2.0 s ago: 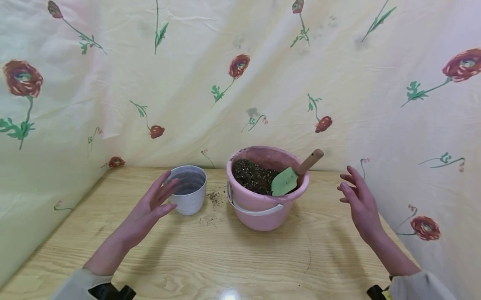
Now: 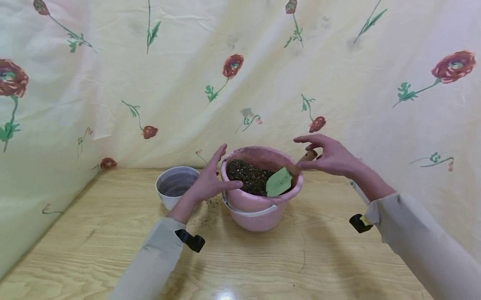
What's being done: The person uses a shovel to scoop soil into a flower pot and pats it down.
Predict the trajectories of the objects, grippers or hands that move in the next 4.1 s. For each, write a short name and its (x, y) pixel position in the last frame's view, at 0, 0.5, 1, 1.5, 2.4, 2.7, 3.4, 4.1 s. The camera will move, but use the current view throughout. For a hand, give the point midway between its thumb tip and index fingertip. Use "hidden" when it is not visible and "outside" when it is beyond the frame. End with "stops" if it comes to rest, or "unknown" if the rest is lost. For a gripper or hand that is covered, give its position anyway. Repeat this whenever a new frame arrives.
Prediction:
green trowel with wooden handle: (289, 175) (286, 174) (287, 175) (287, 175) (286, 176) (285, 176) (286, 174) (278, 168)
right hand: (304, 153) (294, 163) (297, 169) (298, 173) (301, 181) (301, 183) (301, 178) (292, 170)

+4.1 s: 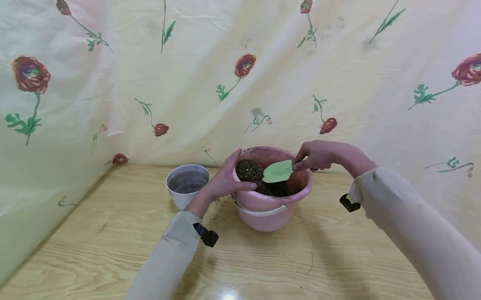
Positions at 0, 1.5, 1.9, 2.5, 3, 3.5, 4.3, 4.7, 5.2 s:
green trowel with wooden handle: (289, 168) (273, 177) (273, 177) (270, 178) (269, 177) (269, 179) (270, 177) (272, 173) (280, 168)
right hand: (303, 171) (284, 177) (282, 180) (280, 181) (280, 181) (280, 184) (282, 182) (284, 177) (293, 174)

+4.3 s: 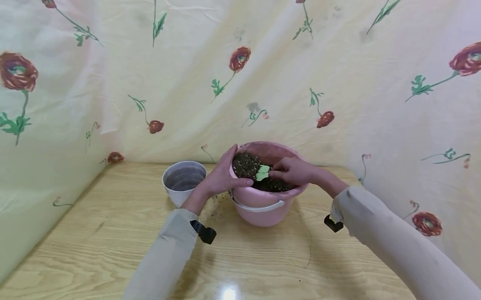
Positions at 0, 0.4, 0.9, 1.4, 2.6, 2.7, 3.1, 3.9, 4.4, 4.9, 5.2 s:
green trowel with wooden handle: (267, 172) (269, 169) (277, 163) (277, 157) (261, 152) (258, 152) (245, 150) (227, 149) (219, 152) (210, 155) (203, 156)
left hand: (252, 162) (252, 161) (252, 160) (251, 161) (235, 161) (232, 161) (220, 159) unknown
right hand: (279, 178) (282, 172) (291, 169) (290, 163) (274, 159) (273, 159) (258, 158) (238, 155) (229, 158) (219, 160) (214, 162)

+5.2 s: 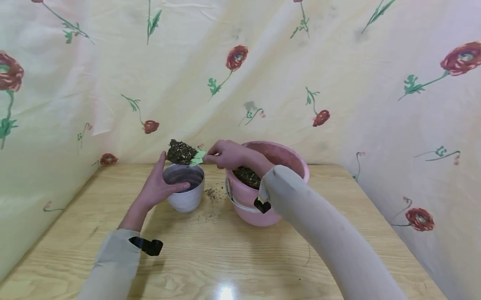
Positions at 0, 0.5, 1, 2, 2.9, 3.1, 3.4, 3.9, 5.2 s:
green trowel with wooden handle: (201, 157) (199, 159) (199, 164) (198, 172) (198, 172) (198, 172) (197, 169) (204, 157) (264, 156)
right hand: (213, 163) (211, 165) (215, 169) (214, 169) (215, 169) (215, 169) (215, 168) (217, 162) (281, 162)

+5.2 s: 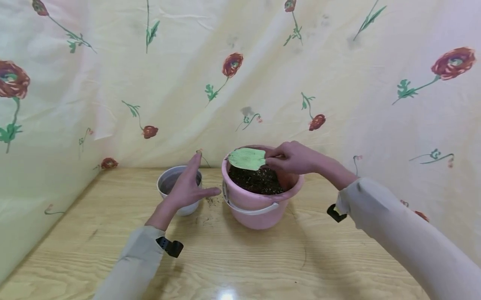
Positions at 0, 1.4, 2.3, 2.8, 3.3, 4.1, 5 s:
green trowel with wooden handle: (259, 159) (285, 169) (269, 169) (259, 171) (258, 172) (259, 173) (266, 167)
left hand: (218, 169) (255, 168) (254, 168) (250, 165) (246, 164) (247, 164) (250, 164)
right hand: (275, 165) (301, 173) (288, 171) (274, 173) (269, 173) (273, 178) (278, 173)

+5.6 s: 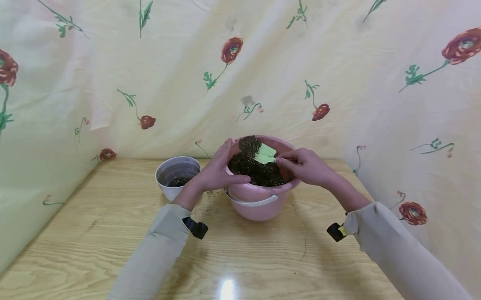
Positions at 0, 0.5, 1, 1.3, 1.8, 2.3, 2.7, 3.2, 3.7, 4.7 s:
green trowel with wooden handle: (271, 156) (273, 153) (272, 154) (271, 157) (266, 155) (246, 162) (229, 160) (209, 158) (205, 161) (195, 161)
left hand: (249, 156) (251, 156) (250, 156) (247, 156) (238, 158) (218, 159) (201, 162) (187, 164) (181, 167) (183, 168)
right hand: (284, 164) (285, 162) (285, 163) (285, 162) (280, 161) (260, 168) (242, 167) (229, 167) (216, 169) (210, 167)

